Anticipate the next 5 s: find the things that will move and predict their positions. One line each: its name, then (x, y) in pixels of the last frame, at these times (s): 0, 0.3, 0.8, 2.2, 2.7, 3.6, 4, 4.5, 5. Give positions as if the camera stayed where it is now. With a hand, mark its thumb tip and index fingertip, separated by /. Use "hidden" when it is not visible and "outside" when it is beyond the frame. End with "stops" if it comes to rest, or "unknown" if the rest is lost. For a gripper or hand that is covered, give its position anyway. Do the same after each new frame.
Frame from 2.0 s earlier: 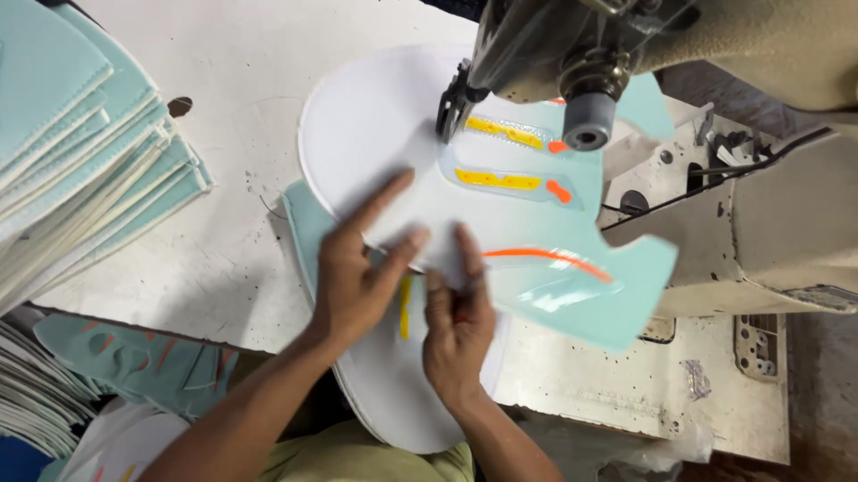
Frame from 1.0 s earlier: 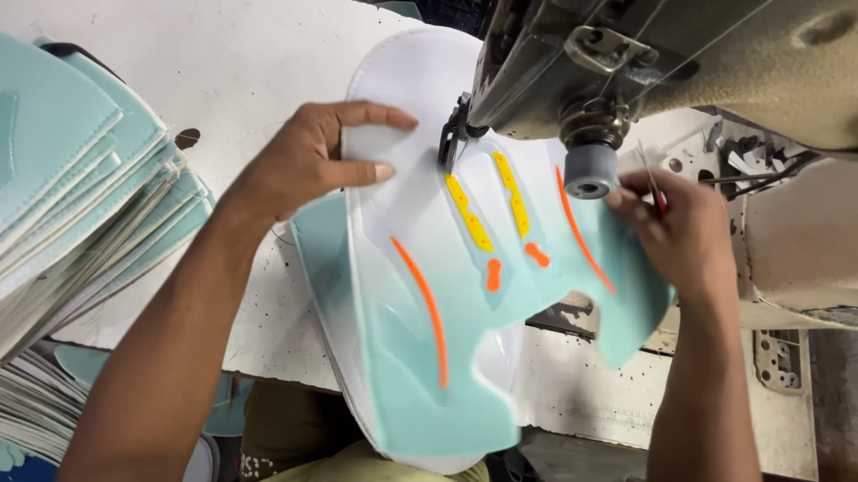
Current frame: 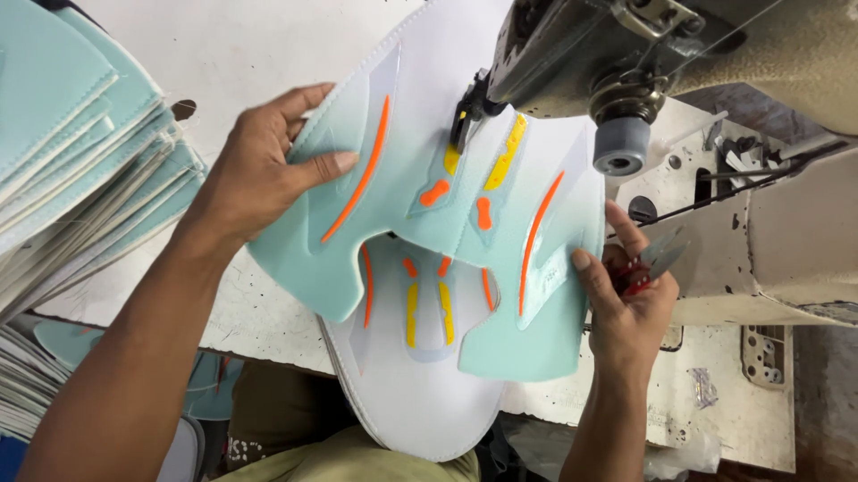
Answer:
mint and white shoe upper: (479, 158) (482, 130) (468, 91) (468, 91) (468, 91) (468, 91) (468, 91) (468, 91) (456, 54)
mint and white shoe upper: (429, 315) (429, 315) (429, 315) (479, 394) (358, 476) (443, 262) (453, 231) (463, 216) (462, 184)
red-handled thread snips: (646, 268) (654, 224) hidden hidden (559, 473) (642, 265) (650, 214) (656, 195) (572, 159)
left hand: (353, 162)/(351, 94) (359, 128)/(355, 64) (262, 139)/(267, 156) (380, 461)/(388, 436) outside (372, 195)/(373, 164) (377, 169)/(376, 138) (385, 154)/(380, 115) (344, 46)/(360, 51)
right hand: (574, 254)/(607, 210) (579, 221)/(605, 186) (583, 255)/(578, 259) (571, 302)/(542, 297) outside/(540, 421) (587, 240)/(597, 227) (590, 200)/(599, 208) (600, 182)/(600, 178) (554, 169)/(609, 161)

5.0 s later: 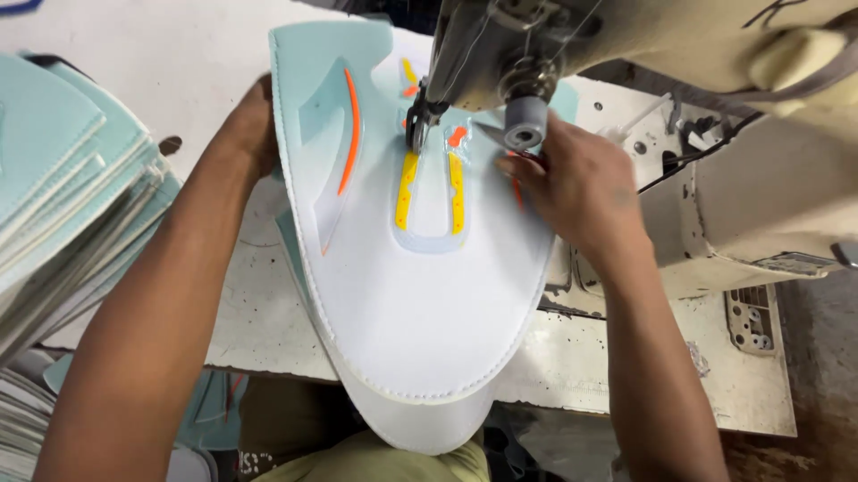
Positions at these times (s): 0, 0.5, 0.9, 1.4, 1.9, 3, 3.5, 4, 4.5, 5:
mint and white shoe upper: (409, 70) (411, 6) outside outside hidden hidden hidden hidden hidden hidden
mint and white shoe upper: (430, 198) (430, 198) (430, 198) (430, 198) (429, 197) (429, 151) (436, 145) (432, 164) (443, 168) (410, 178)
red-handled thread snips: (516, 150) hidden hidden hidden (580, 226) (579, 174) (530, 258) (390, 357) (575, 110) (584, 269)
left hand: (311, 72)/(328, 75) outside outside outside (374, 270)/(366, 215) (379, 194)/(376, 143) (363, 149)/(366, 78) (391, 235)/(374, 178) (363, 194)/(368, 136) (337, 220)/(317, 129)
right hand: (500, 160)/(549, 149) (513, 107)/(516, 85) (496, 98)/(499, 86) (525, 74)/(549, 56) (520, 234)/(527, 196) (516, 180)/(527, 148) (473, 248)/(484, 219) (412, 346)/(400, 311) (557, 106)/(565, 102) (524, 262)/(562, 212)

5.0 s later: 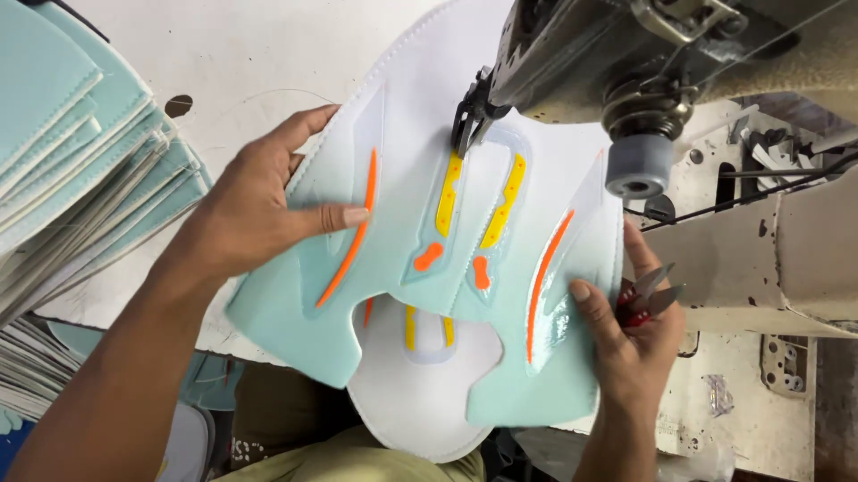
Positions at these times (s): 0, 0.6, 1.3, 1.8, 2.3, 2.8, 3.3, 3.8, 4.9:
mint and white shoe upper: (473, 198) (483, 147) (459, 170) stops
mint and white shoe upper: (429, 335) (429, 335) (424, 335) (459, 424) (445, 294) (441, 255) (471, 227) (474, 196) (474, 196)
red-handled thread snips: (645, 300) (655, 215) (543, 321) (624, 443) (654, 321) (629, 281) (650, 223) (652, 221) hidden
left hand: (371, 224)/(354, 113) (382, 130)/(367, 42) (357, 331)/(307, 295) (355, 452)/(373, 423) (379, 225)/(365, 178) (372, 198)/(362, 154) (390, 175)/(380, 133) (266, 88)/(238, 61) outside
right hand: (575, 285)/(623, 230) (589, 208)/(638, 166) (505, 322)/(533, 313) (561, 412)/(606, 389) (581, 282)/(640, 253) (563, 258)/(578, 230) (584, 216)/(597, 188) (668, 235)/(650, 217) (620, 83)/(608, 61)

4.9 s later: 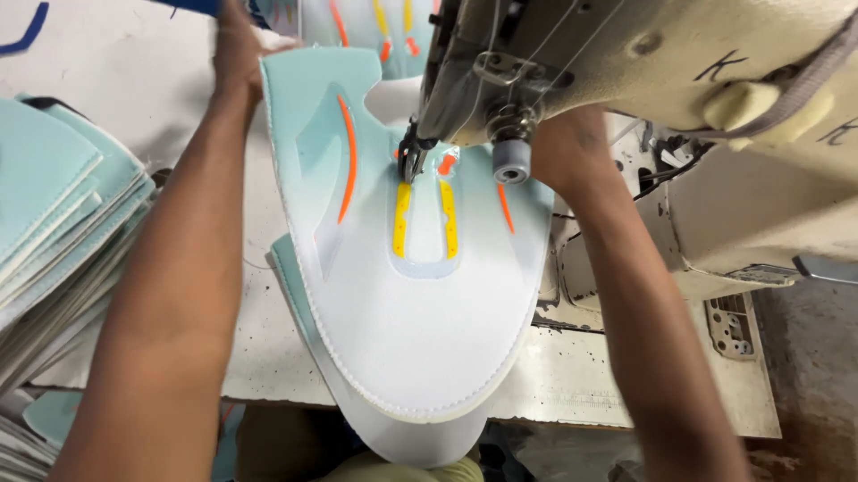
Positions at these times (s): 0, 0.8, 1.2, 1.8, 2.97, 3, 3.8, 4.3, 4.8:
mint and white shoe upper: (425, 224) (421, 218) (423, 192) (431, 177) (451, 206) (451, 205) (398, 216) (407, 176) (390, 159)
red-handled thread snips: hidden (564, 230) (562, 202) (568, 216) (585, 138) (579, 131) (559, 293) (574, 231) (504, 316)
left hand: (262, 11)/outside (370, 282)/(361, 231) (374, 246)/(365, 193) (374, 201)/(375, 148) (377, 232)/(372, 186) (376, 228)/(372, 183) (312, 228)/(299, 180) (327, 175)/(306, 130) (296, 318)/(265, 308)
right hand: (538, 124)/(524, 108) (507, 243)/(511, 206) (506, 215)/(510, 181) (505, 218)/(513, 195) (570, 140)/(575, 133) (570, 127)/(577, 121) (506, 286)/(526, 245) (521, 227)/(538, 192) (485, 314)/(503, 301)

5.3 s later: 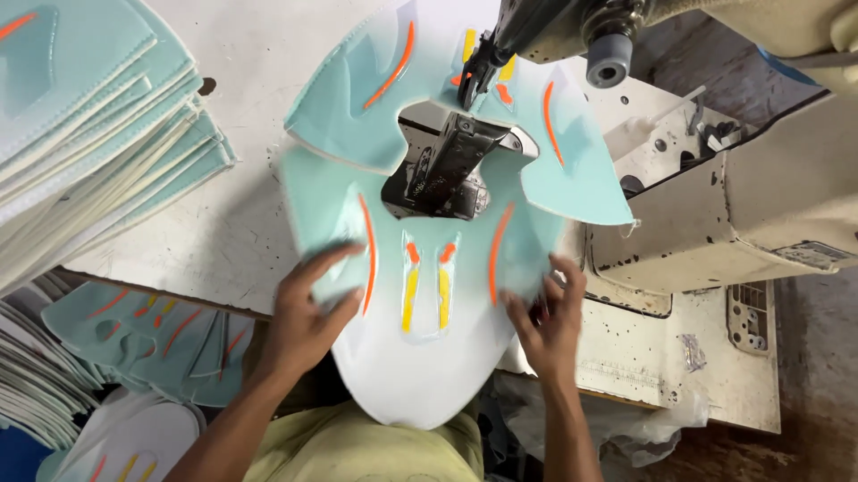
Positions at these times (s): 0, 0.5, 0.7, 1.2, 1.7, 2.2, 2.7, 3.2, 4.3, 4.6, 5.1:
mint and white shoe upper: (483, 60) (483, 60) (483, 60) (483, 60) (483, 60) (483, 60) outside outside hidden hidden hidden
mint and white shoe upper: (426, 297) (458, 172) (443, 192) (460, 149) (472, 129) (486, 119) (486, 119) (486, 119) (496, 92) (503, 87) (519, 95)
red-handled thread snips: (539, 308) (634, 234) (600, 242) (617, 191) (626, 154) (649, 149) (645, 115) (643, 84) (623, 139) (623, 158) (515, 243)
left hand: (354, 294)/(342, 236) (403, 119)/(396, 72) (393, 147)/(388, 110) (401, 110)/(393, 72) (408, 90)/(396, 58) (307, 18)/(280, 7) outside outside (440, 130)/(437, 88) (441, 110)/(442, 65) (415, 183)/(360, 100)
right hand: (505, 299)/(543, 268) (566, 211)/(605, 181) (534, 231)/(562, 194) (551, 185)/(574, 151) (561, 157)/(578, 124) (662, 151)/(643, 141) (559, 63)/(552, 54) (632, 93)/(641, 93) (561, 145)/(568, 112) (562, 152)/(572, 125) (479, 223)/(505, 189)

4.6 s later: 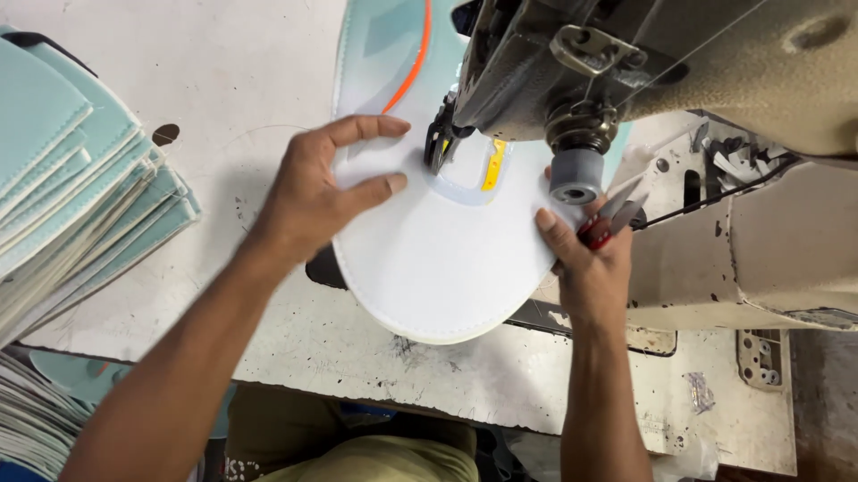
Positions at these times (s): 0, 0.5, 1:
mint and white shoe upper: (466, 163) (482, 178) (493, 184)
red-handled thread snips: (607, 221) (494, 316) hidden
left hand: (403, 184)/(402, 132) (376, 272)/(312, 184) (398, 221)/(389, 165)
right hand: (541, 216)/(552, 181) (454, 297)/(482, 253) (624, 179)/(623, 165)

